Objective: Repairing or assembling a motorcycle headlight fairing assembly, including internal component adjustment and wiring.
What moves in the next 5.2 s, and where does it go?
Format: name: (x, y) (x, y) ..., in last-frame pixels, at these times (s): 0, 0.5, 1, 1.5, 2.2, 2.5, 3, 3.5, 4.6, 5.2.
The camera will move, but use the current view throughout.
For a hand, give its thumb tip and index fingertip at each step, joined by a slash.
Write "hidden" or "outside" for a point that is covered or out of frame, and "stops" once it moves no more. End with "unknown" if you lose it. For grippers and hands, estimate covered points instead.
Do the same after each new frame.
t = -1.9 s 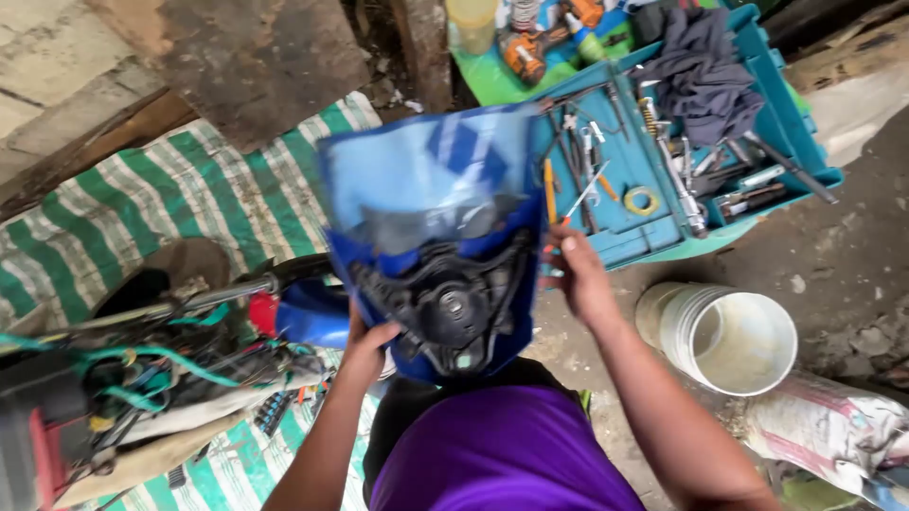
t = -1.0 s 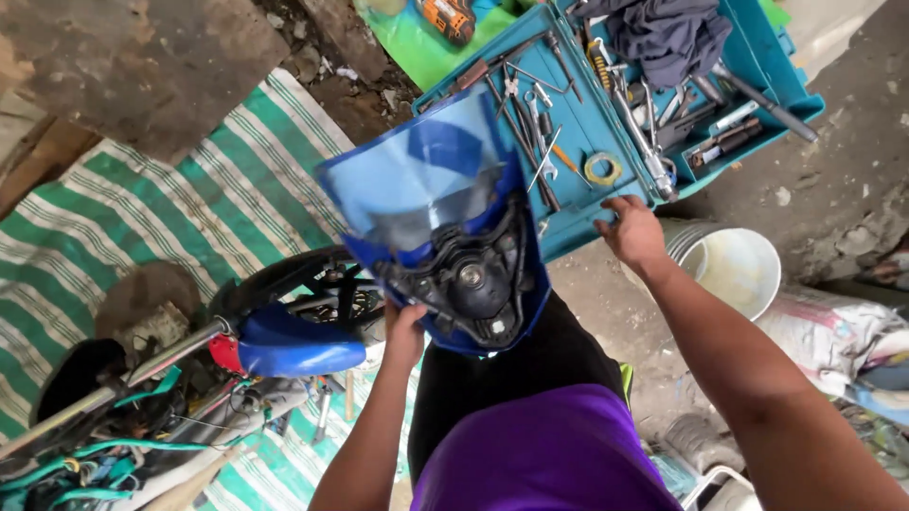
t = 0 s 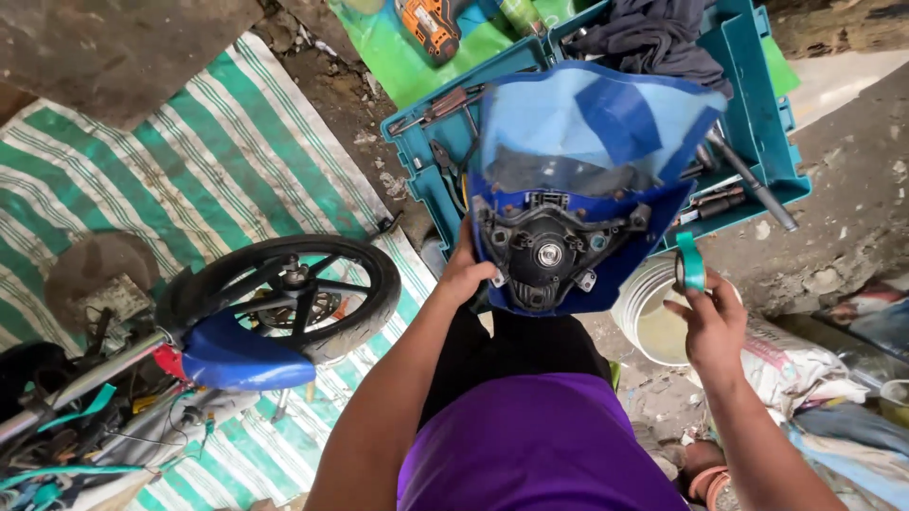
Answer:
blue motorcycle headlight fairing: (575, 192) (596, 212) (599, 223) (617, 189) stops
roll of green tape: (689, 268) (576, 316) (552, 309) (550, 305) (544, 297) (540, 295) (562, 298) (565, 303) hidden hidden
left hand: (497, 268)/(478, 208) (503, 254)/(494, 189) (531, 231)/(522, 174) (520, 159)/(502, 142) (591, 252)/(589, 217) (574, 235)/(585, 205) (581, 220)/(586, 184) (559, 236)/(563, 204) (534, 226)/(537, 212) (514, 217)/(518, 204)
right hand: (691, 289)/(692, 285) (606, 335)/(610, 330) (583, 308)/(583, 307) (601, 308)/(608, 300) (621, 295)/(622, 288) (621, 297)/(616, 289) (623, 287)/(629, 293) (598, 292)/(591, 272) (590, 287)/(586, 302) (569, 270)/(562, 286)

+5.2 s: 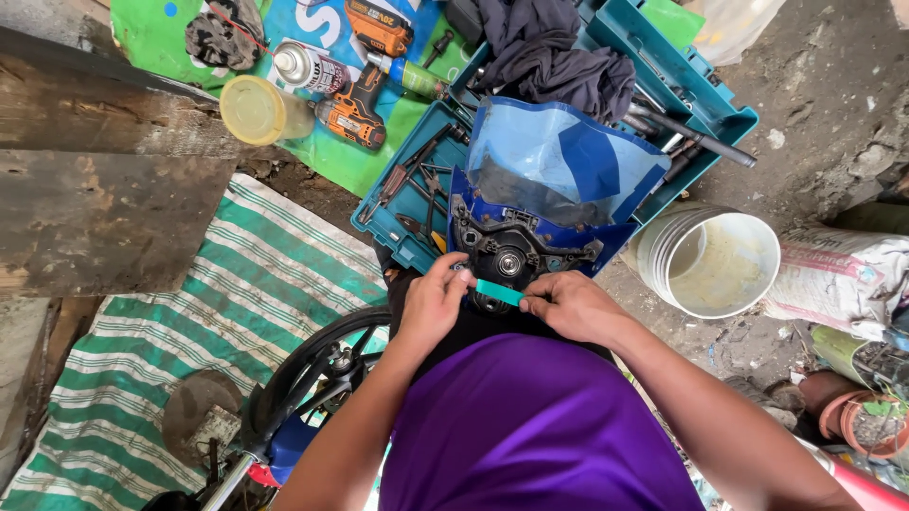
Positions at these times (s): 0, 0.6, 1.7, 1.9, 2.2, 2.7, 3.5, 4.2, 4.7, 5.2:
roll of green tape: hidden hidden (596, 273) (527, 273) (509, 264) (508, 230) (507, 169) stops
strip of green tape: hidden hidden (422, 237) (494, 290) (490, 273) (469, 274) (475, 266) (483, 271) (479, 253) (476, 238)
left hand: (464, 271)/(467, 257) (538, 270)/(542, 263) (412, 191)/(411, 187) (477, 259)/(479, 242) (472, 274)/(461, 252) (454, 279)/(444, 258) (468, 275)/(455, 253) (474, 270)/(445, 247) (463, 253)/(453, 234) (442, 240)/(425, 223)
right hand: (527, 301)/(528, 316) (523, 309)/(529, 323) (602, 281)/(604, 284) (533, 303)/(536, 278) (510, 274)/(515, 283) (528, 214)/(524, 174) (489, 278)/(493, 277) (498, 281)/(512, 284) (491, 258)/(502, 234) (487, 239)/(488, 230)

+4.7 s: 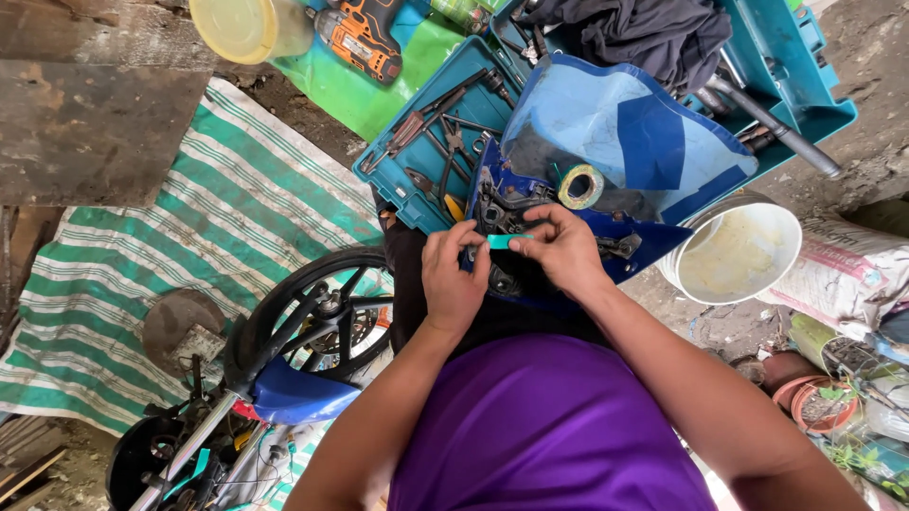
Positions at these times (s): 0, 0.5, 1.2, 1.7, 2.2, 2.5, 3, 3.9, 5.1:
blue motorcycle headlight fairing: (599, 180) (598, 180) (599, 178) (604, 183) (605, 185) (606, 187) (609, 192) (616, 199) (613, 202)
strip of green tape: (501, 241) (495, 215) (491, 211) (492, 211) (497, 215) (496, 213) (501, 213) (510, 216) (509, 220)
left hand: (484, 242)/(476, 221) (460, 221)/(444, 200) (482, 216)/(462, 195) (487, 211)/(467, 199) (495, 214)/(459, 188) (489, 212)/(466, 191) (493, 210)/(460, 186) (504, 216)/(471, 182) (521, 256)/(498, 213)
right hand: (513, 247)/(528, 219) (508, 217)/(511, 207) (499, 216)/(516, 208) (499, 214)/(518, 210) (500, 213)/(517, 212) (503, 213)/(519, 212) (509, 212)/(524, 214) (525, 221)/(537, 211) (521, 223)/(534, 215)

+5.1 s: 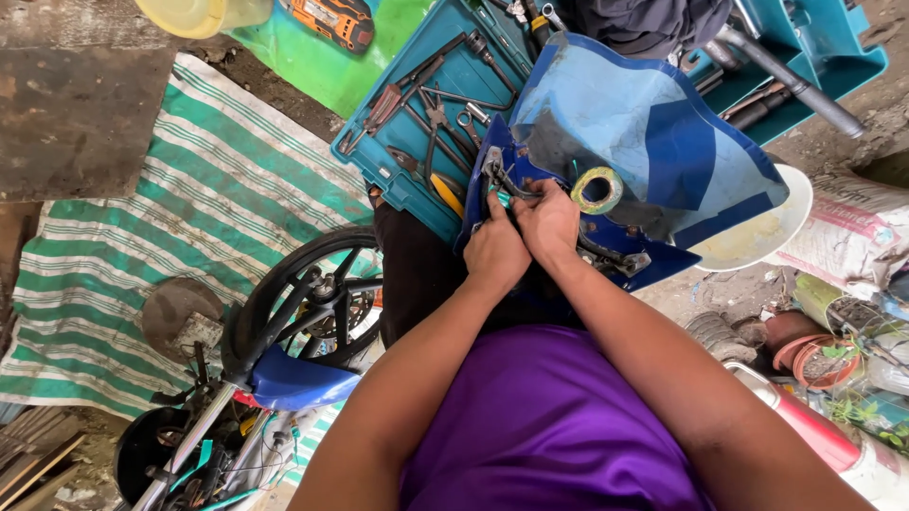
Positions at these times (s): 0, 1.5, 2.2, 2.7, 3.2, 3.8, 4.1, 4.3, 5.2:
left hand: (516, 239)/(490, 193) (502, 242)/(507, 191) (508, 204)/(502, 204) (510, 200)/(494, 206) (491, 209)/(492, 211) (493, 222)/(509, 203) (494, 219)/(513, 204) (476, 222)/(492, 207) (469, 229)/(462, 197)
right hand: (515, 202)/(528, 192) (525, 202)/(534, 193) (567, 241)/(557, 221) (562, 262)/(549, 239) (563, 261)/(549, 241) (557, 265)/(545, 244) (558, 261)/(545, 241) (554, 244)/(547, 228) (508, 207)/(517, 181)

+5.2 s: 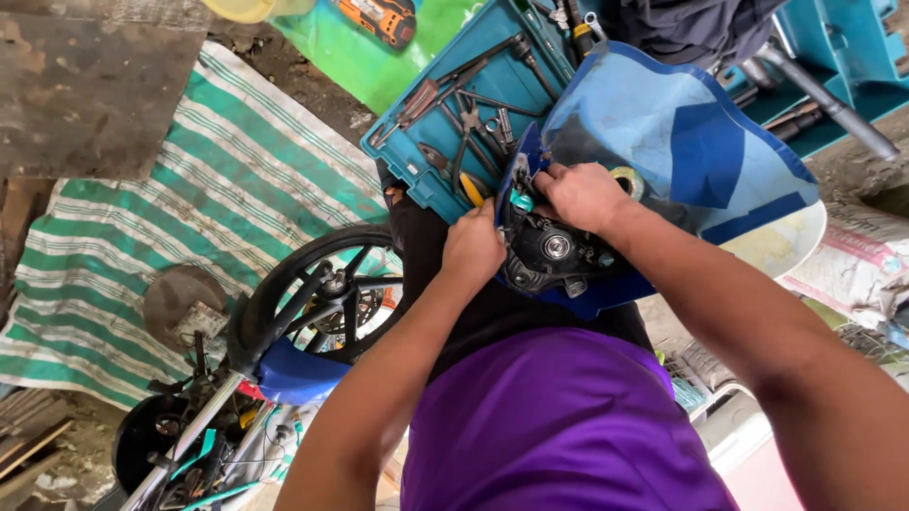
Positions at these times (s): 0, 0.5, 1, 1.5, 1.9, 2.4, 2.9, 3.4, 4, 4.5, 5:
roll of green tape: (626, 182) (626, 182) (626, 182) (626, 182) (626, 182) (610, 182) (609, 256) (602, 282) (597, 305) hidden hidden
left hand: (497, 230)/(491, 199) (495, 233)/(487, 203) (493, 239)/(487, 200) (491, 235)/(489, 200) (492, 234)/(488, 201) (545, 228)/(558, 210) (578, 240)/(587, 200) (566, 257)/(579, 214) (513, 260)/(507, 229) (497, 246)/(482, 225) (602, 252)/(614, 243)
right hand: (538, 212)/(548, 186) (535, 211)/(552, 182) (549, 228)/(517, 199) (544, 227)/(520, 196) (537, 219)/(520, 204) (595, 214)/(606, 191) (619, 275)/(613, 248) (601, 305)/(605, 270) (575, 307)/(556, 291) (571, 304)/(556, 303) (562, 295)/(567, 308)

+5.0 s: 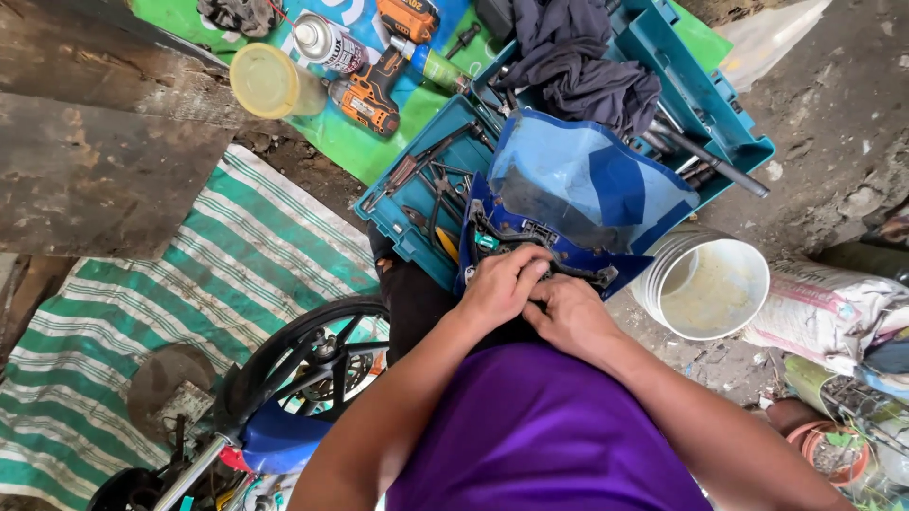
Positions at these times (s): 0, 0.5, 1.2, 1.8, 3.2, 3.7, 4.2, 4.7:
strip of green tape: hidden hidden (401, 240) (462, 269) (513, 240) (483, 256) stops
left hand: (543, 260)/(553, 254) (537, 261)/(534, 260) (390, 206)/(389, 194) (452, 273)/(416, 233) (447, 235)/(428, 215) (477, 281)/(463, 274) (487, 323)/(487, 304) (487, 320)/(484, 305)
right hand: (518, 302)/(524, 314) (517, 296)/(524, 307) (533, 230)/(534, 215) (547, 233)/(529, 197) (537, 242)/(526, 246) (492, 256)/(494, 259) stops

